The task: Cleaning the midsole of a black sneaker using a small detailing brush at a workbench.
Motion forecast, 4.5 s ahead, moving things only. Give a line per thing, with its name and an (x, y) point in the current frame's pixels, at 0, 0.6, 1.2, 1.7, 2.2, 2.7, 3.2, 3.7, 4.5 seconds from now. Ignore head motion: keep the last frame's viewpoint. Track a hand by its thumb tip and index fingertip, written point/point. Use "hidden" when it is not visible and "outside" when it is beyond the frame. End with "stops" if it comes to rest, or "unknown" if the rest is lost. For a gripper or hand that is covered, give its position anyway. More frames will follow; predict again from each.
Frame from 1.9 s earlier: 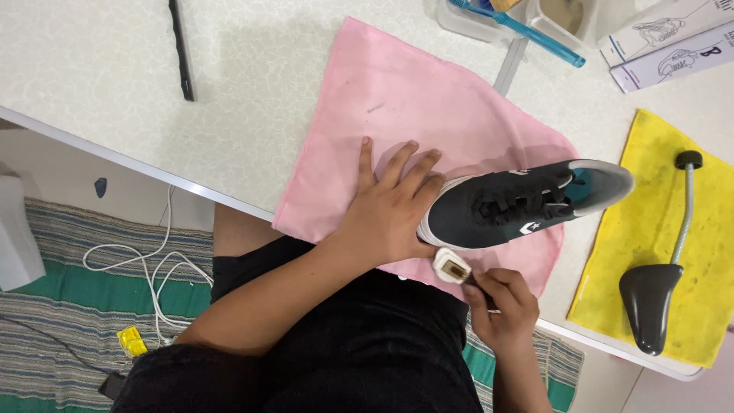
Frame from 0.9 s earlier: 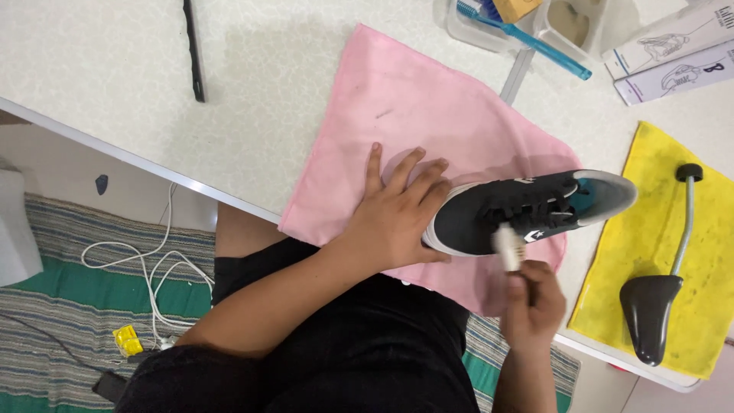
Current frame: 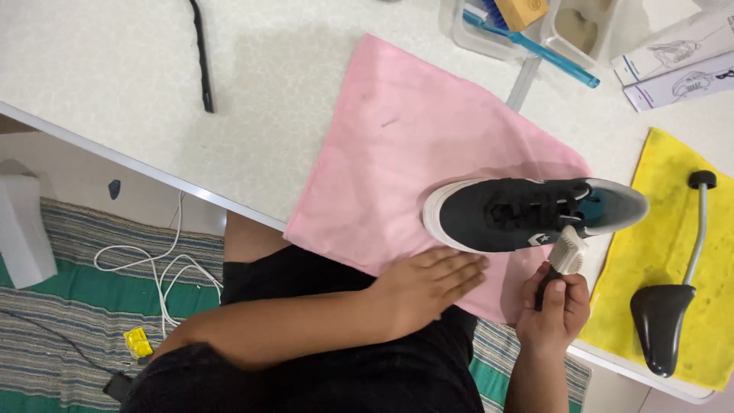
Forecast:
small white-headed brush with black handle: (559, 267) (544, 268) (490, 248) (498, 236) (488, 231) (480, 227) (480, 228) (488, 258) (515, 273)
left hand: (447, 309)/(483, 276) (385, 199)/(338, 129) (460, 254)/(442, 180) (458, 261)/(452, 189) (457, 261)/(448, 189) (457, 257)/(447, 187) (453, 254)/(442, 184) stops
right hand: (559, 282)/(560, 279) (543, 280)/(538, 272) (493, 266)/(493, 250) (499, 255)/(501, 240) (486, 254)/(491, 235) (478, 249)/(485, 233) (477, 251)/(486, 234) (485, 277)/(493, 260) (515, 284)/(522, 279)

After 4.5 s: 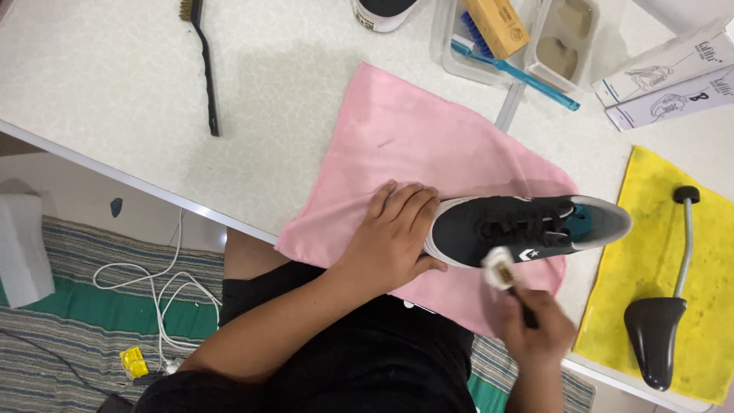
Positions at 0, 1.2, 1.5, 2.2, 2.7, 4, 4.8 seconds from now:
small white-headed brush with black handle: (510, 287) (482, 278) (516, 277) (518, 279) (467, 276) (471, 247) (533, 282)
right hand: (510, 298)/(517, 293) (479, 281)/(491, 277) (515, 282)/(526, 276) (513, 284)/(529, 277) (464, 279)/(475, 273) (474, 264)/(481, 251) (537, 290)/(542, 277)

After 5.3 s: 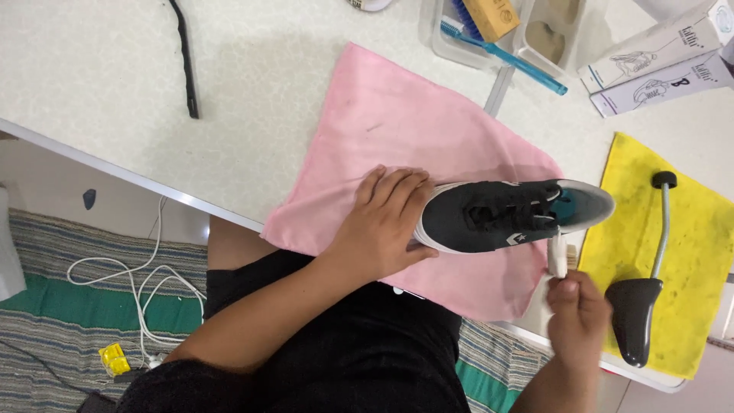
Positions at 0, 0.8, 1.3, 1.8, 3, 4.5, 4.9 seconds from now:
small white-headed brush with black handle: (561, 273) (496, 279) (484, 274) (473, 270) (442, 264) (516, 226) (475, 217)
left hand: (438, 255)/(431, 188) (477, 313)/(509, 282) (471, 311)/(505, 271) (467, 308)/(486, 244) (452, 257)/(442, 231) (452, 247)/(433, 175) (454, 255)/(434, 183)
right hand: (569, 280)/(554, 294) (507, 293)/(476, 311) (497, 286)/(470, 307) (491, 283)/(464, 306) (457, 275)/(435, 295) (521, 245)/(517, 226) (479, 238)/(480, 216)

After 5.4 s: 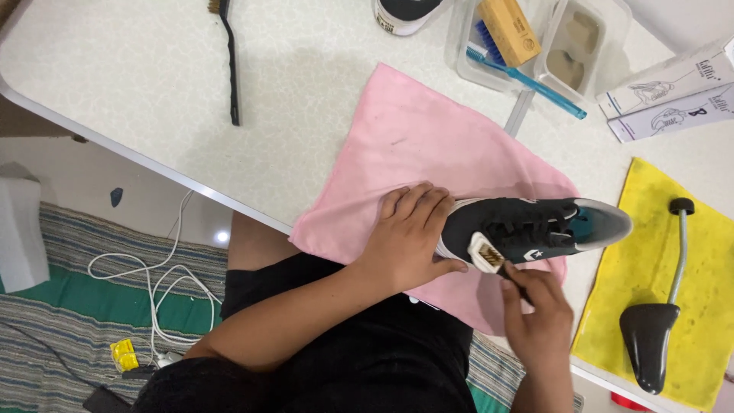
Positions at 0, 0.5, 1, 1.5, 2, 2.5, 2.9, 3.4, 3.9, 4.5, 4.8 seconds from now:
small white-headed brush with black handle: (501, 270) (561, 277) (564, 280) (555, 272) (569, 274) (558, 282) (523, 276) (529, 281) (566, 279) (582, 277) (504, 279)
left hand: (466, 270)/(450, 200) (465, 272)/(449, 200) (471, 266)/(464, 204) (485, 283)/(499, 259) (495, 292)/(506, 283) (454, 261)/(455, 193) (446, 261)/(444, 198) (448, 259)/(444, 199) (455, 267)/(461, 195) (459, 268)/(462, 196) (461, 266)/(463, 197)
right hand: (506, 285)/(511, 268) (566, 285)/(571, 271) (567, 288)/(575, 276) (552, 277)/(562, 269) (559, 269)/(569, 274) (555, 290)/(564, 283) (533, 284)/(541, 279) (535, 287)/(542, 276) (574, 287)/(581, 278) (588, 284)/(599, 275) (515, 287)/(524, 276)

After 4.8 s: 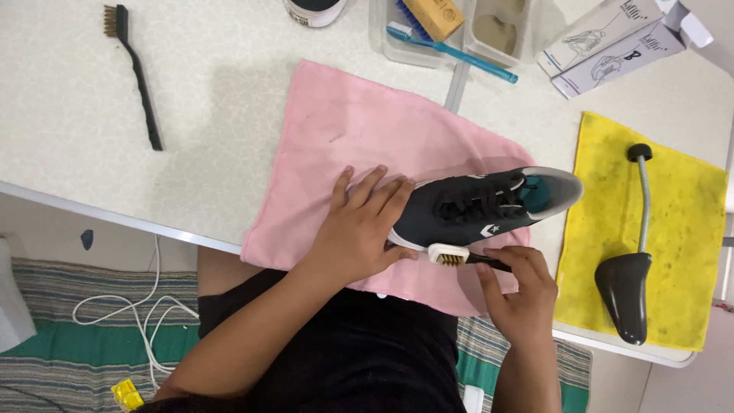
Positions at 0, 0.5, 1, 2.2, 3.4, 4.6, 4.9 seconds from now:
small white-headed brush with black handle: (469, 258) (470, 269) (475, 259) (484, 255) (498, 257) (502, 252) (501, 250)
right hand: (481, 265)/(488, 252) (482, 276)/(488, 257) (484, 268)/(475, 264) (494, 260)/(500, 253) (508, 262)/(520, 256) (510, 256)/(520, 255) (511, 255)/(520, 251)

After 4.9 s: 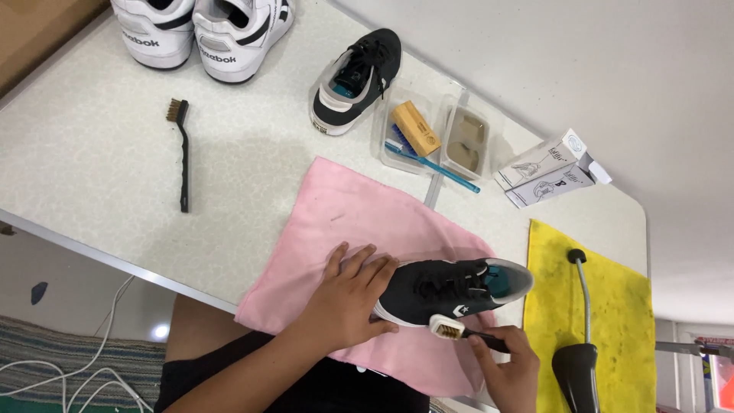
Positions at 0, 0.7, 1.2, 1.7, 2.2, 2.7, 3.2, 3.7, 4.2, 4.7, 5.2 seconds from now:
right hand: (474, 338)/(482, 335) (470, 339)/(482, 336) (469, 340)/(482, 335) (473, 339)/(481, 338) (477, 338)/(487, 336) (475, 337)/(486, 334) (482, 335)/(492, 334) (487, 333)/(496, 332) (487, 335)/(498, 334) (465, 338)/(478, 332) (471, 337)/(481, 333)

